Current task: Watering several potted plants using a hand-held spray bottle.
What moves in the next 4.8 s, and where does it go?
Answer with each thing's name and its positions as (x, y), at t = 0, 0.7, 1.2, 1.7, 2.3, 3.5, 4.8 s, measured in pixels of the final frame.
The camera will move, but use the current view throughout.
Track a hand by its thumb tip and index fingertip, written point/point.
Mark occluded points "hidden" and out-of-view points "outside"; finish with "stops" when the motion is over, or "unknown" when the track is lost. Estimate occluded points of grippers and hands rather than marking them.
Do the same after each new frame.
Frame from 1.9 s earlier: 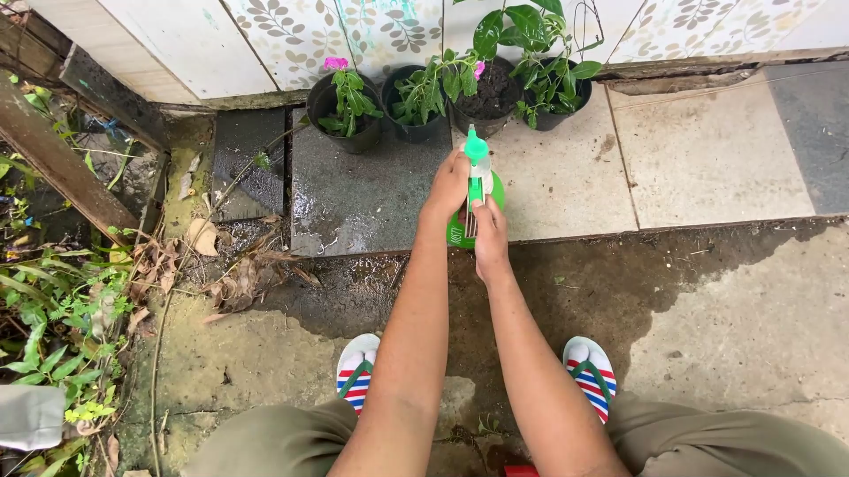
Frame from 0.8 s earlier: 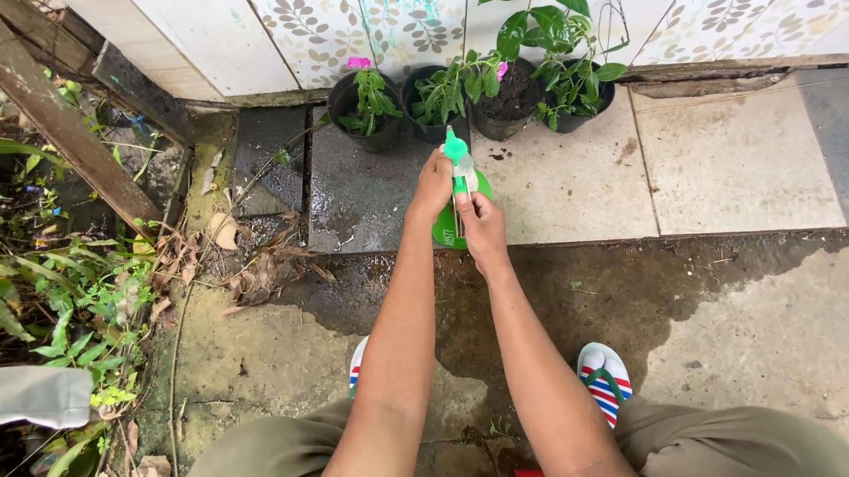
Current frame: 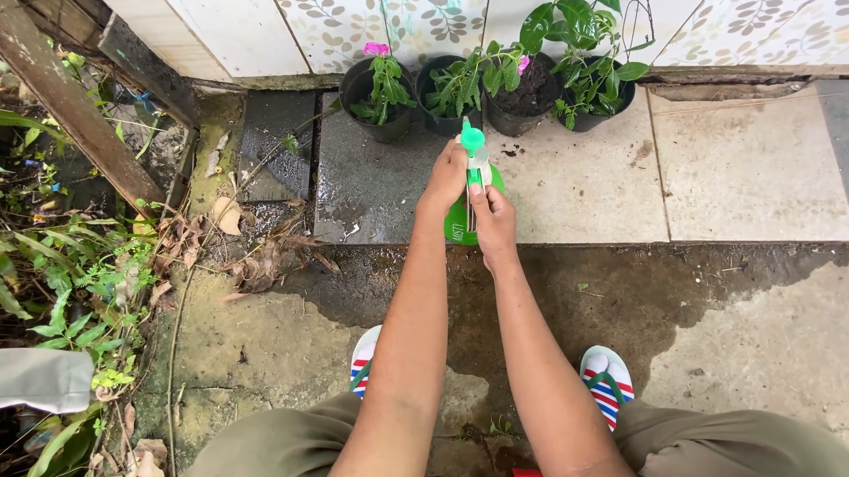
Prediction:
green pump spray bottle: (474, 193) (474, 194) (475, 194) (451, 201) (494, 210) (503, 226) (504, 223)
left hand: (461, 143)/(472, 141) (463, 143)/(475, 143) (465, 144)/(475, 145) (438, 156)/(445, 151) (481, 189)/(501, 171) (502, 246)/(511, 197) (521, 238)/(505, 195)
right hand: (475, 188)/(469, 204) (479, 192)/(471, 204) (479, 192)/(473, 206) (454, 198)/(450, 205) (560, 145)/(556, 141) (657, 109)/(612, 189) (591, 89)/(573, 141)

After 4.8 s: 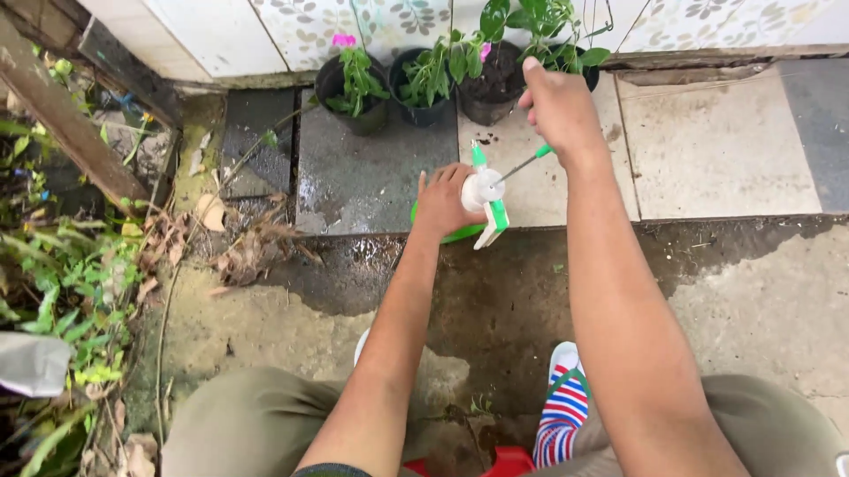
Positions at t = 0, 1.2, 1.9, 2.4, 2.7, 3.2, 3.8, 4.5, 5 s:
left hand: (490, 216)/(474, 175) (481, 225)/(463, 185) (489, 220)/(471, 183) (490, 219)/(470, 181) (489, 216)/(465, 179) (490, 215)/(464, 179) (479, 223)/(465, 182) (478, 221)/(457, 185) (482, 223)/(458, 183)
right hand: (531, 61)/(521, 111) (483, 149)/(480, 160) (555, 77)/(533, 129) (520, 98)/(510, 131) (488, 122)/(482, 149) (480, 148)/(472, 163) (546, 76)/(520, 118) (492, 107)/(488, 121) (477, 148)/(475, 152)

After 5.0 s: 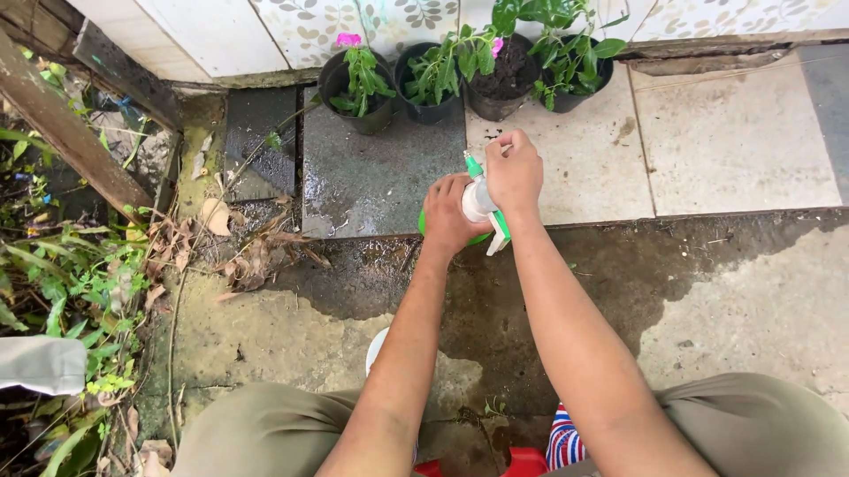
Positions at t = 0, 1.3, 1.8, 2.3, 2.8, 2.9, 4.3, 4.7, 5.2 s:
right hand: (494, 148)/(492, 152) (547, 97)/(530, 129) (512, 138)/(500, 160) (492, 167)/(481, 185) (533, 121)/(519, 157) (559, 99)/(533, 149) (469, 156)/(463, 158) (564, 88)/(538, 145) (543, 83)/(533, 129)

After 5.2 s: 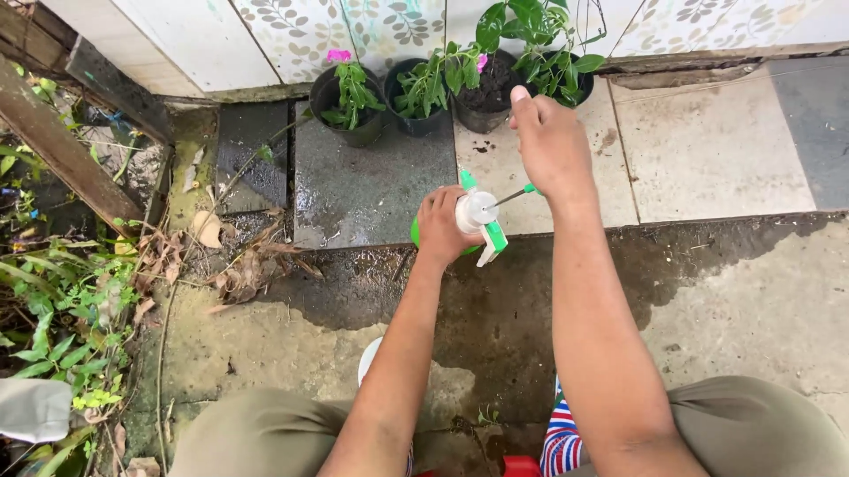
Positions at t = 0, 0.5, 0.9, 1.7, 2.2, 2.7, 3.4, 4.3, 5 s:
right hand: (519, 88)/(512, 132) (485, 136)/(485, 164) (489, 141)/(471, 169) (584, 73)/(546, 119) (550, 67)/(543, 79) (509, 118)/(505, 137) (534, 130)/(508, 163) (534, 75)/(533, 83) (483, 125)/(476, 153)

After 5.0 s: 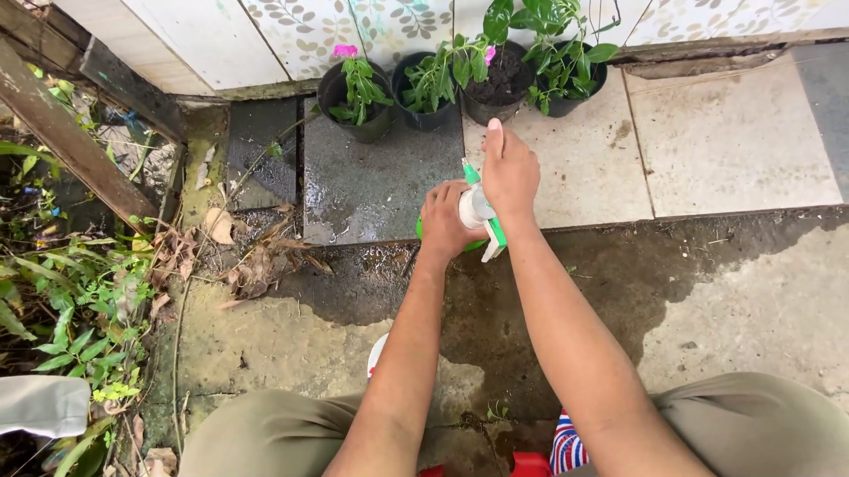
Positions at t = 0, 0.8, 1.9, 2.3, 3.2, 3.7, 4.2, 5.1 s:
right hand: (492, 124)/(485, 152) (613, 72)/(555, 133) (468, 153)/(469, 166) (475, 164)/(469, 183) (527, 110)/(514, 129) (495, 148)/(490, 159) (492, 164)/(486, 169) (559, 104)/(544, 132)

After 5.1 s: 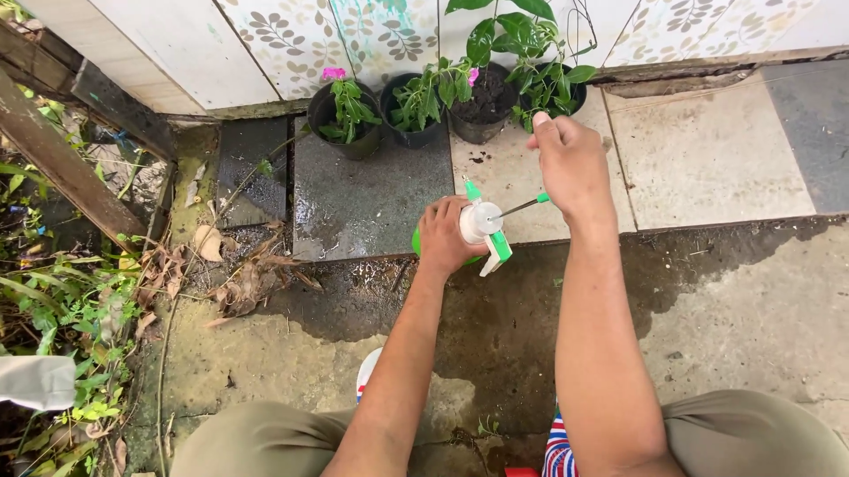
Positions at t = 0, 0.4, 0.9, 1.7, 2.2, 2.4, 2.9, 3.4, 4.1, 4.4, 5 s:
right hand: (540, 122)/(528, 148) (523, 117)/(530, 112) (485, 165)/(491, 163) (501, 159)/(488, 172) (527, 130)/(513, 150) (492, 128)/(485, 147) (488, 155)/(488, 172) (482, 163)/(473, 185) (557, 97)/(537, 128) (504, 132)/(491, 157) (481, 167)/(476, 195)

